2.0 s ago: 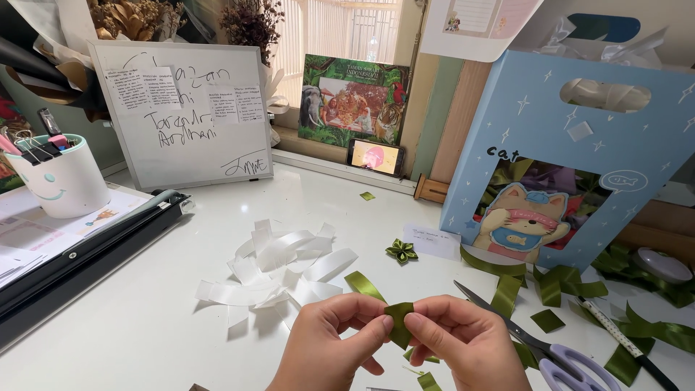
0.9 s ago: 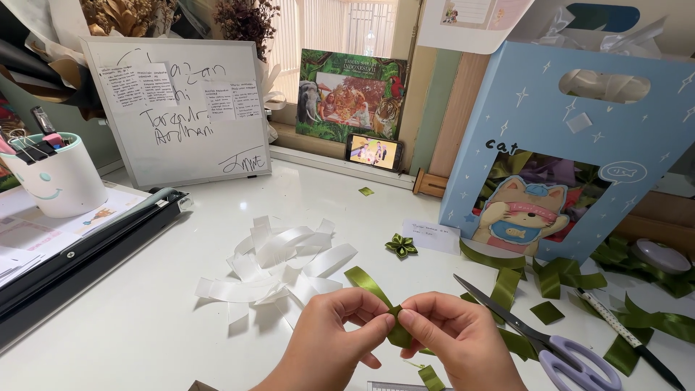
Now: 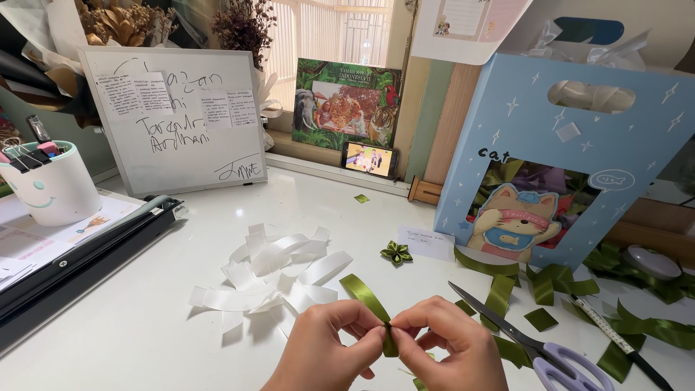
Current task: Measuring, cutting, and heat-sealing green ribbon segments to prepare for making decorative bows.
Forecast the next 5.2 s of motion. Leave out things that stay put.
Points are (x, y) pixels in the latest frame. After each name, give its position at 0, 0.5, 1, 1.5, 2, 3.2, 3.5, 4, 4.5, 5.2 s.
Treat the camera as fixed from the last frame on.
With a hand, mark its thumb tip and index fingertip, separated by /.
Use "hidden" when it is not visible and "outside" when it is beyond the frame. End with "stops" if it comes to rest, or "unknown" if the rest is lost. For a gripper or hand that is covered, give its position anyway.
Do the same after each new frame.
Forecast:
right hand: (395, 334)/(389, 334) (394, 332)/(390, 331) (391, 336)/(387, 328) (395, 337)/(390, 333) (395, 335)/(390, 331) (400, 326)/(395, 325) (400, 321)/(397, 321) (401, 327)/(397, 326) (399, 328)/(389, 323) (399, 319)/(394, 334)

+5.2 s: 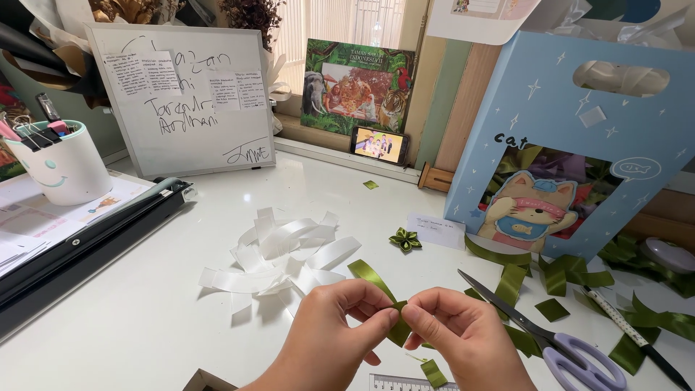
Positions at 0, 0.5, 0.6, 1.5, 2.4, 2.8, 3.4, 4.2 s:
small green ribbon piece: (400, 325) (400, 323) (401, 325) (399, 328) (399, 333) (400, 336) (402, 341) (404, 344)
left hand: (395, 315)/(395, 325) (396, 313)/(394, 326) (396, 316)/(396, 327) (391, 325)/(398, 336) (393, 326)/(397, 336) (397, 325)/(388, 341) (406, 328)/(390, 342) (406, 332)/(390, 343)
right hand: (409, 306)/(404, 320) (409, 312)/(407, 313) (408, 312)/(410, 316) (403, 322)/(399, 318) (409, 325)/(401, 322) (409, 328)/(403, 324) (409, 333)/(401, 327) (407, 328)/(405, 335)

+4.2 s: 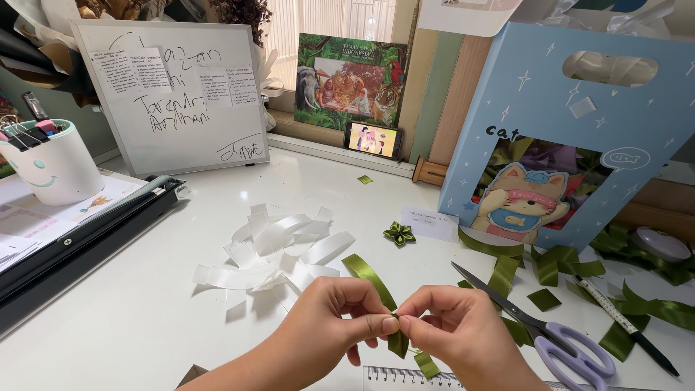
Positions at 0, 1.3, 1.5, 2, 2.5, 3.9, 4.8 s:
small green ribbon piece: (396, 335) (392, 325) (394, 324) (398, 316) (403, 314) (395, 319) (393, 314)
left hand: (398, 323)/(382, 334) (383, 314)/(390, 323) (386, 308)/(391, 319) (391, 308)/(393, 314) (400, 310)/(401, 309) (385, 318)/(382, 332) (385, 315)/(390, 323)
right hand: (400, 319)/(398, 326) (399, 317)/(394, 324) (397, 314)/(395, 318) (405, 308)/(402, 309) (413, 306)/(410, 308) (398, 312)/(394, 311) (397, 316)/(393, 311)

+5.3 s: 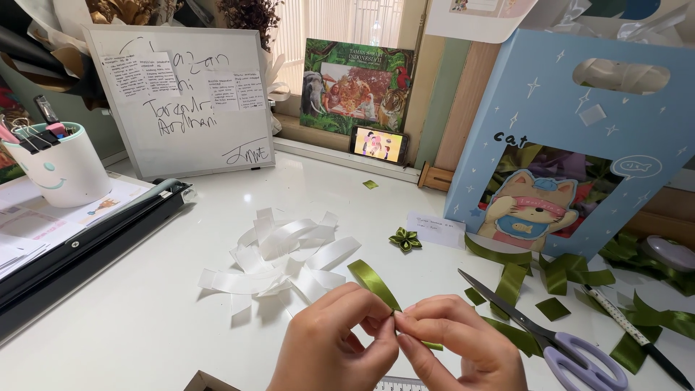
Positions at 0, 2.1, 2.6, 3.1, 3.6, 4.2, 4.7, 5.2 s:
small green ribbon piece: (393, 318) hidden hidden hidden outside outside outside outside
left hand: (385, 326)/(382, 337) outside outside outside outside outside outside outside
right hand: (398, 336)/(394, 332) outside outside outside outside outside outside outside

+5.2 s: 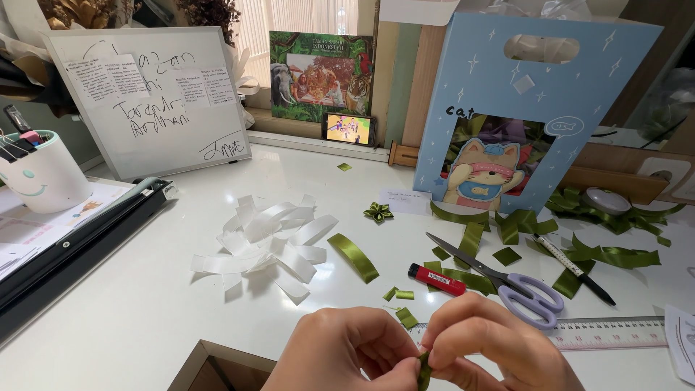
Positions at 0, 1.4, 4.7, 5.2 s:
small green ribbon piece: (424, 369) (412, 359) hidden hidden
left hand: (408, 369)/(414, 374) (424, 368)/(417, 361) unknown
right hand: (423, 380)/(434, 375) (428, 343)/(435, 322) outside outside

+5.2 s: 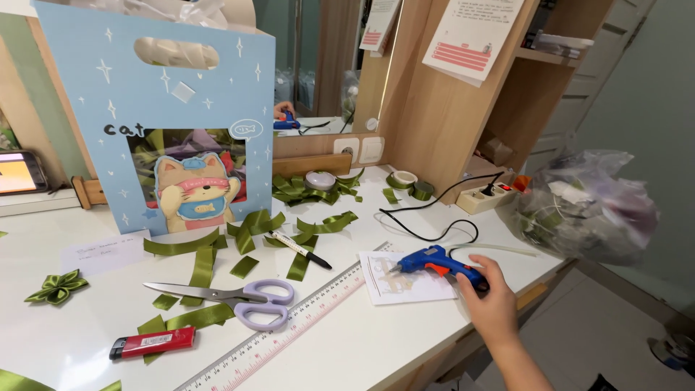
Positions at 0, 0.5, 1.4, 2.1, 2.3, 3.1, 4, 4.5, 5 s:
red lighter: (154, 343) (154, 343) (147, 342) (116, 335) (120, 332) (125, 375) (119, 366) (129, 374) hidden
right hand: (461, 278)/(469, 261) (450, 248)/(470, 228) (150, 357)/(159, 342) (117, 317)/(104, 331) (108, 363)/(92, 357) outside outside (110, 319)/outside unknown

